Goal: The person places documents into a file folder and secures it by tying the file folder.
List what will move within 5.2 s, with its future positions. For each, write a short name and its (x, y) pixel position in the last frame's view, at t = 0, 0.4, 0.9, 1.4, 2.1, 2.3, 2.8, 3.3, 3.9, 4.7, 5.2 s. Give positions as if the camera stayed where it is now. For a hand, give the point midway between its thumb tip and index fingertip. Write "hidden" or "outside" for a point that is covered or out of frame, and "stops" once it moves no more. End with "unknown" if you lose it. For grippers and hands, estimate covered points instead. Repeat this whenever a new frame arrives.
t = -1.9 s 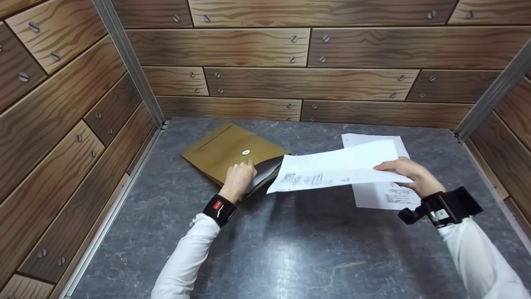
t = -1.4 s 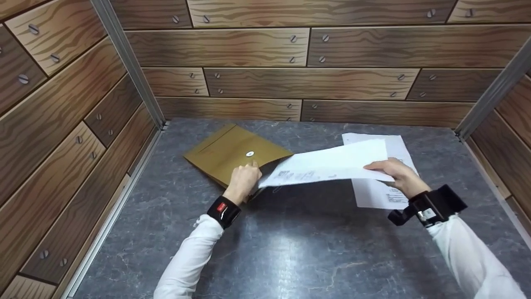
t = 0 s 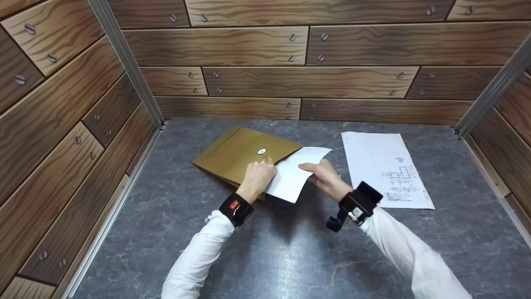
white printed paper sheet: (292, 171) (291, 175) (288, 174) (288, 174) (284, 169) (282, 169) (279, 170) (275, 178) hidden hidden hidden
left hand: (277, 164) (276, 163) (279, 164) (277, 164) (277, 164) (277, 164) (272, 166) (268, 178) (270, 188) (298, 194) (297, 195)
right hand: (307, 169) (306, 183) (298, 182) (310, 181) (293, 179) (292, 180) (302, 178) (319, 186) (380, 173) (423, 184) (417, 189)

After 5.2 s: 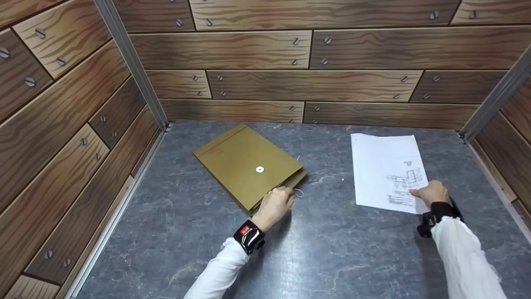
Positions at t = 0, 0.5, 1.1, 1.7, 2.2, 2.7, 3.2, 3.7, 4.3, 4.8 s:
white paper sheet with diagram: (389, 171) (368, 158) (326, 153) (308, 164) (302, 171) (300, 175) (305, 183) (313, 190) (324, 203) (322, 205)
left hand: (300, 199) (297, 195) (288, 177) (290, 169) (285, 174) (283, 178) (288, 184) (295, 188) (306, 195) (304, 197)
right hand: (421, 193) (400, 182) (361, 180) (345, 187) (339, 192) (348, 174) (340, 142) (322, 142) (330, 162) (336, 169)

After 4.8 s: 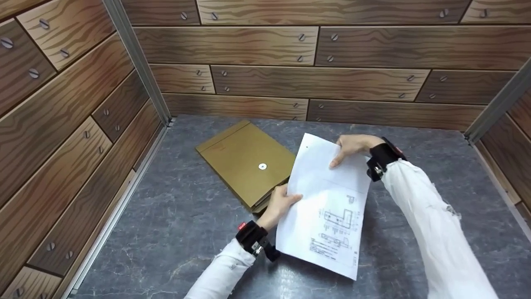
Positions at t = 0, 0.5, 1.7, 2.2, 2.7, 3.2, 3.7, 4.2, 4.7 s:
brown string-tie file envelope: (250, 161) (250, 161) (250, 161) (250, 161) (250, 161) (247, 157) (247, 152) stops
white paper sheet with diagram: (325, 203) (325, 204) (336, 155) (335, 156) (333, 156) (337, 154) (340, 148) (346, 155) (349, 169)
left hand: (307, 195) (308, 195) (270, 178) (271, 180) (275, 184) (272, 179) (273, 168) (277, 163) (278, 162)
right hand: (340, 167) (342, 169) (373, 164) (372, 167) (373, 167) (377, 165) (378, 160) (385, 164) (388, 170)

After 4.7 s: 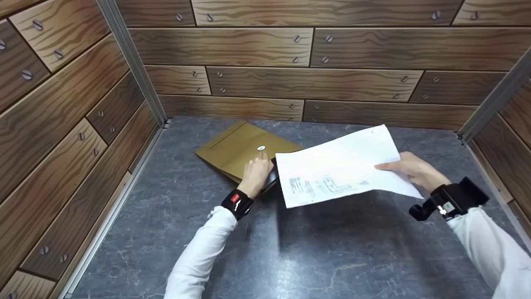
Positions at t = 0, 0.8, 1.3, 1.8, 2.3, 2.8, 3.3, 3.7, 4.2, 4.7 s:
white paper sheet with diagram: (344, 169) (342, 164) (335, 165) (332, 169) (319, 174) (307, 166) (295, 170) (298, 170) (295, 170) (294, 173)
right hand: (383, 169) (380, 175) (372, 175) (369, 178) (352, 182) (332, 175) (312, 174) (316, 185) (309, 186) (314, 181)

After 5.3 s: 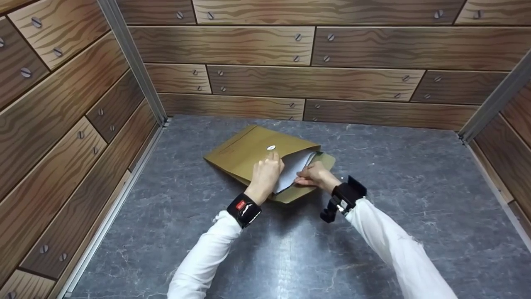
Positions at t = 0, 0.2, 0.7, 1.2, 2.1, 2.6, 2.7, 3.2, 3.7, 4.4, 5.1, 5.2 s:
brown string-tie file envelope: (258, 154) (258, 154) (259, 155) (266, 153) (302, 137) (321, 151) (322, 151) (322, 156) (321, 155) (321, 156) (326, 163) (327, 163)
white paper sheet with diagram: (292, 168) (292, 168) (294, 168) (303, 161) (332, 115) (345, 116) (351, 117) (356, 112) hidden hidden hidden hidden
left hand: (285, 160) (286, 160) (286, 160) (295, 157) (303, 139) (291, 119) (288, 118) (293, 133) stops
right hand: (303, 179) (305, 178) (319, 186) (312, 191) (355, 122) (368, 104) (372, 104) (379, 108) (379, 110) (375, 118) (373, 113) (374, 113)

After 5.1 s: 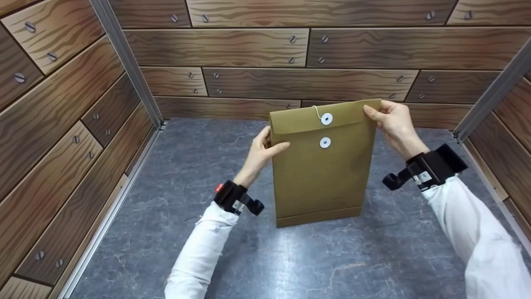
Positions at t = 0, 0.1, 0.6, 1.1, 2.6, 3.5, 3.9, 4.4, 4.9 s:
brown string-tie file envelope: (322, 164) (323, 164) (318, 162) (325, 172) (323, 183) (321, 187) (321, 187) (325, 198) (327, 196)
left hand: (292, 140) (290, 136) (292, 128) (291, 139) (283, 161) (280, 162) (279, 164) (276, 184) unknown
right hand: (368, 114) (368, 114) (359, 110) (352, 104) (293, 147) (304, 149) (317, 158) (315, 187) (316, 196)

